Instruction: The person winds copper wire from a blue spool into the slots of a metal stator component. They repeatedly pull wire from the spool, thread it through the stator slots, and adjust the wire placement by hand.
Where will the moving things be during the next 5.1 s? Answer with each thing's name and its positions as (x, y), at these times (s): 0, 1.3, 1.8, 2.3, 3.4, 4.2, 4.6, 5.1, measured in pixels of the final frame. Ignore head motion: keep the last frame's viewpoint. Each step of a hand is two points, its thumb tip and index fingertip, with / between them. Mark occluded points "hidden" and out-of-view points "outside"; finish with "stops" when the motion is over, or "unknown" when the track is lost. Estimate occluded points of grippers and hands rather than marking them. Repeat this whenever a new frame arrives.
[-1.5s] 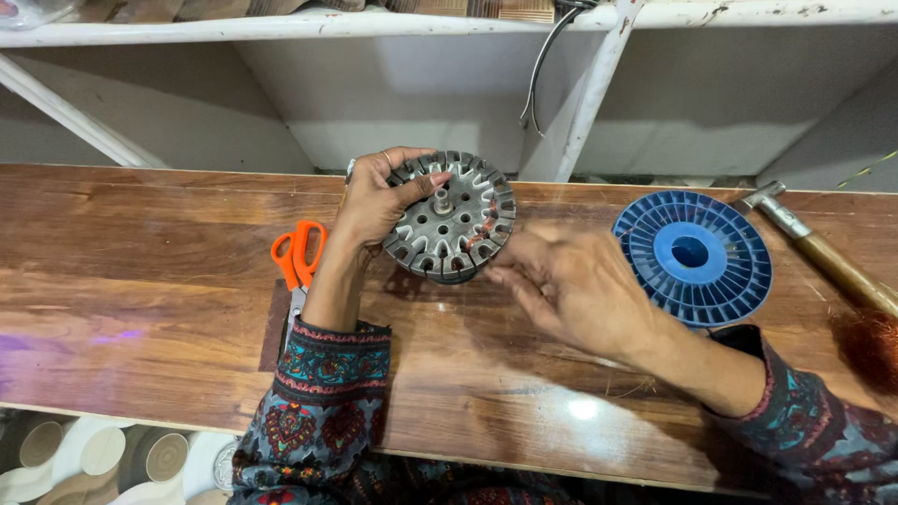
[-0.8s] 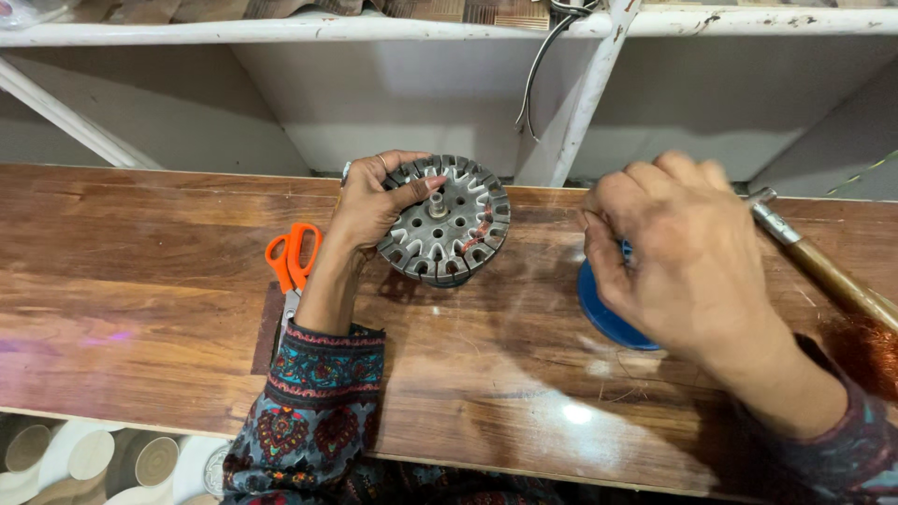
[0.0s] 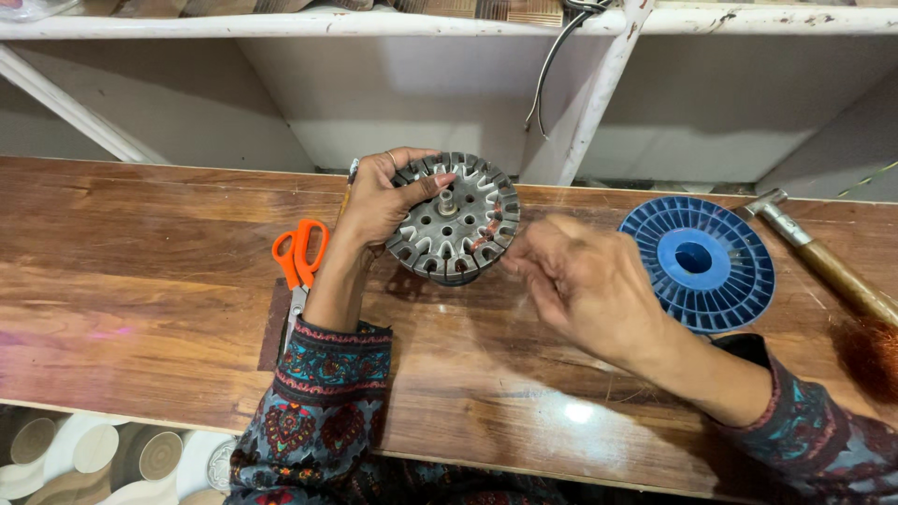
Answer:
thin copper wire strand: (505, 261) (496, 257) (580, 238) (499, 213) (576, 227) (497, 297) (554, 250) (499, 224)
right hand: (522, 259)/(525, 264) (509, 262)/(519, 265) (611, 235)/(609, 248) (532, 240)/(518, 194) (592, 238)/(597, 200) (517, 304)/(535, 309) (588, 264)/(555, 247) (531, 261)/(502, 221)

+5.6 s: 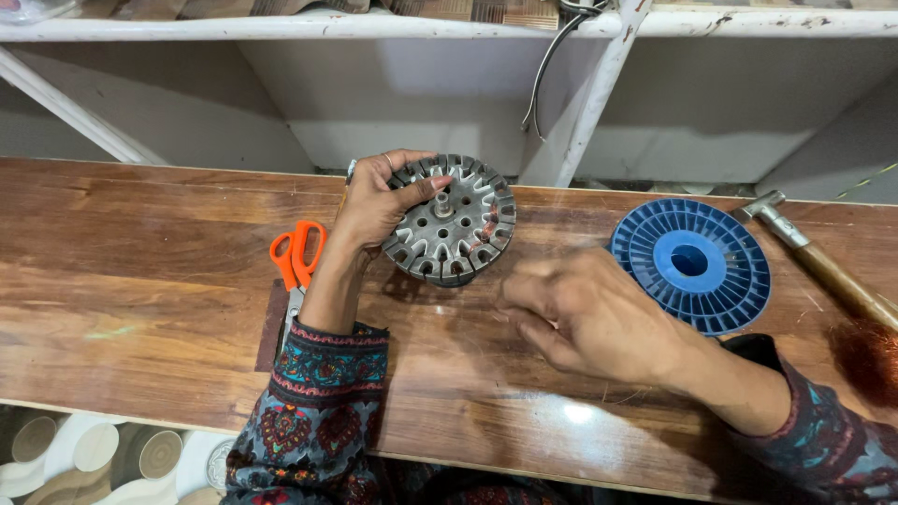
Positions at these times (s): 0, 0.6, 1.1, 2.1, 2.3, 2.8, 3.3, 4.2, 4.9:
thin copper wire strand: (500, 303) (565, 238) (496, 293) (549, 292) (506, 287) (483, 281) (536, 257) (687, 217) (765, 141)
right hand: (523, 312)/(526, 315) (618, 248)/(591, 248) (525, 303)/(521, 281) (596, 314)/(553, 289) (518, 303)/(535, 271) (519, 300)/(514, 294) (581, 247)/(558, 264) (727, 236)/(704, 206) (781, 164)/(779, 153)

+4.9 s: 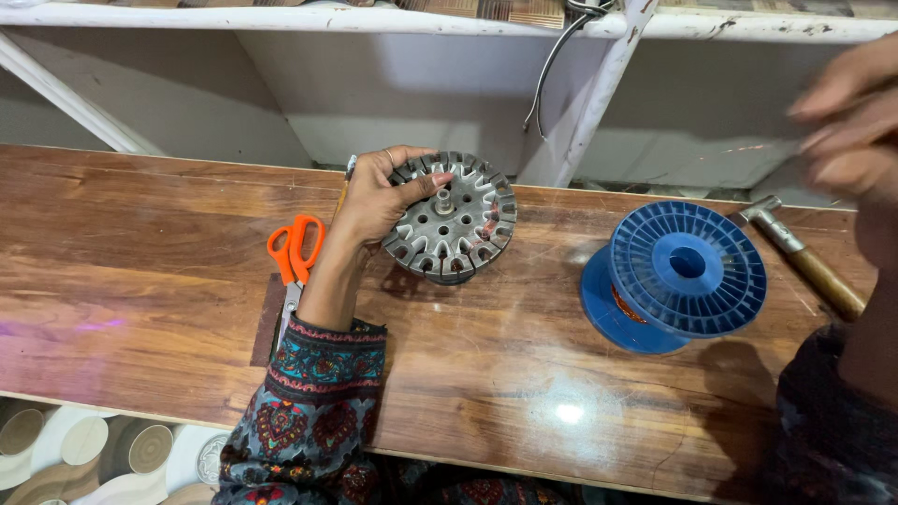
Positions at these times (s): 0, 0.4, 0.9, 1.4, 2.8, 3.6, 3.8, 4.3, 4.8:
thin copper wire strand: (765, 146) (638, 193) (496, 246) (488, 291) (513, 245) (593, 220) (617, 205) (501, 257) (503, 290)
right hand: (780, 169)/(779, 158) (801, 122)/(802, 96) (507, 256)/(507, 215) (524, 306)/(522, 309) (523, 258)/(534, 252) (625, 224)/(619, 218) (642, 210)/(633, 201) (517, 268)/(522, 259) (542, 299)/(535, 310)

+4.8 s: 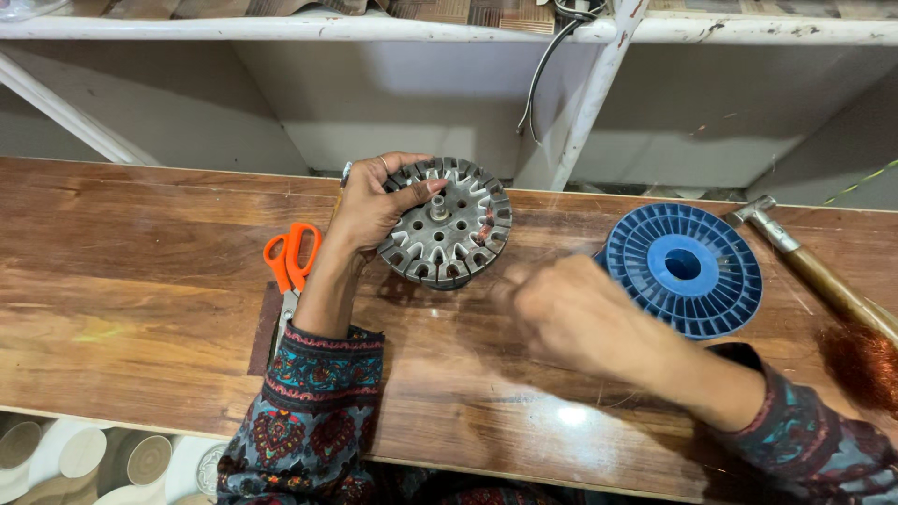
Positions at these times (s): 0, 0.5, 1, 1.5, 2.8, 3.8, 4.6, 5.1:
round slotted metal stator: (443, 222) (442, 221) (442, 223) (443, 222) (444, 221) (448, 224) (470, 231) (463, 234)
thin copper wire strand: (500, 295) (570, 247) (505, 272) (538, 288) (479, 265) (466, 263) (498, 229) (476, 271)
left hand: (441, 186)/(439, 166) (439, 187)/(438, 167) (440, 186)/(438, 165) (441, 186)/(438, 165) (441, 187)/(438, 165) (447, 192)/(448, 170) (482, 184)/(490, 162) (471, 192)/(480, 169)
right hand: (539, 303)/(532, 314) (615, 255)/(603, 260) (527, 289)/(523, 265) (540, 298)/(546, 295) (498, 278)/(476, 268) (479, 274)/(478, 247) (512, 245)/(512, 229) (490, 275)/(477, 217)

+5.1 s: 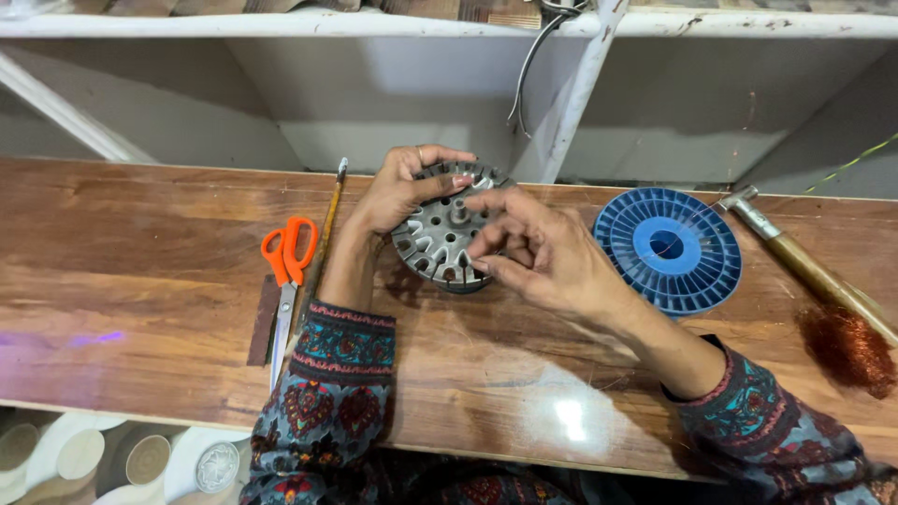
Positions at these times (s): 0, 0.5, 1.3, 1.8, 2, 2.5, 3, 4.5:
thin copper wire strand: (470, 260) (482, 249) (489, 251) (471, 255) (505, 206) (516, 202) (528, 251) (511, 255)
right hand: (483, 264)/(470, 207) (492, 246)/(503, 220) (489, 258)/(474, 199) (474, 251)/(475, 253) (513, 208)/(512, 217) (525, 201)/(539, 160) (552, 256)/(535, 239) (545, 263)/(519, 249)

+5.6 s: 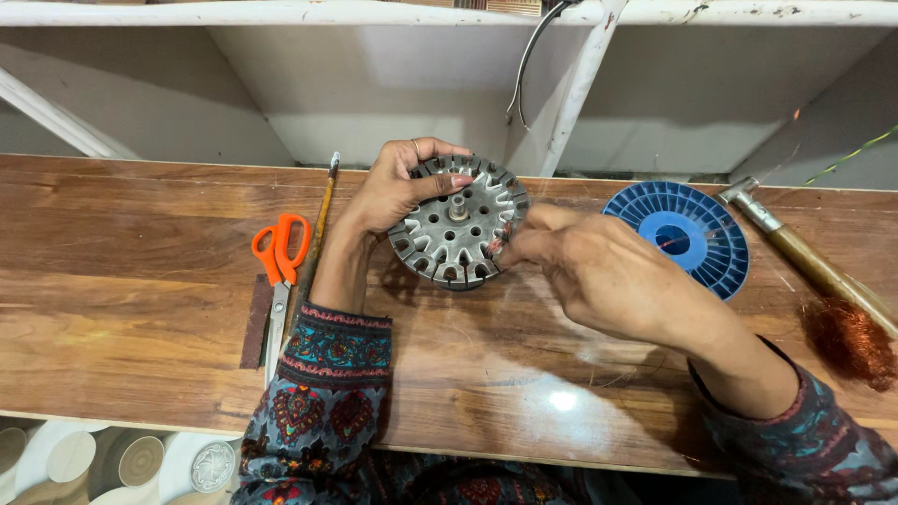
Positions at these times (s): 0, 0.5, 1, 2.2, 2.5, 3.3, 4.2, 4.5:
right hand: (560, 266)/(513, 259) (517, 266)/(509, 247) (502, 263)/(504, 255) (518, 270)/(504, 261) (507, 263)/(502, 263) (506, 245)/(514, 260) (531, 261)/(499, 241) (540, 249)/(508, 245)

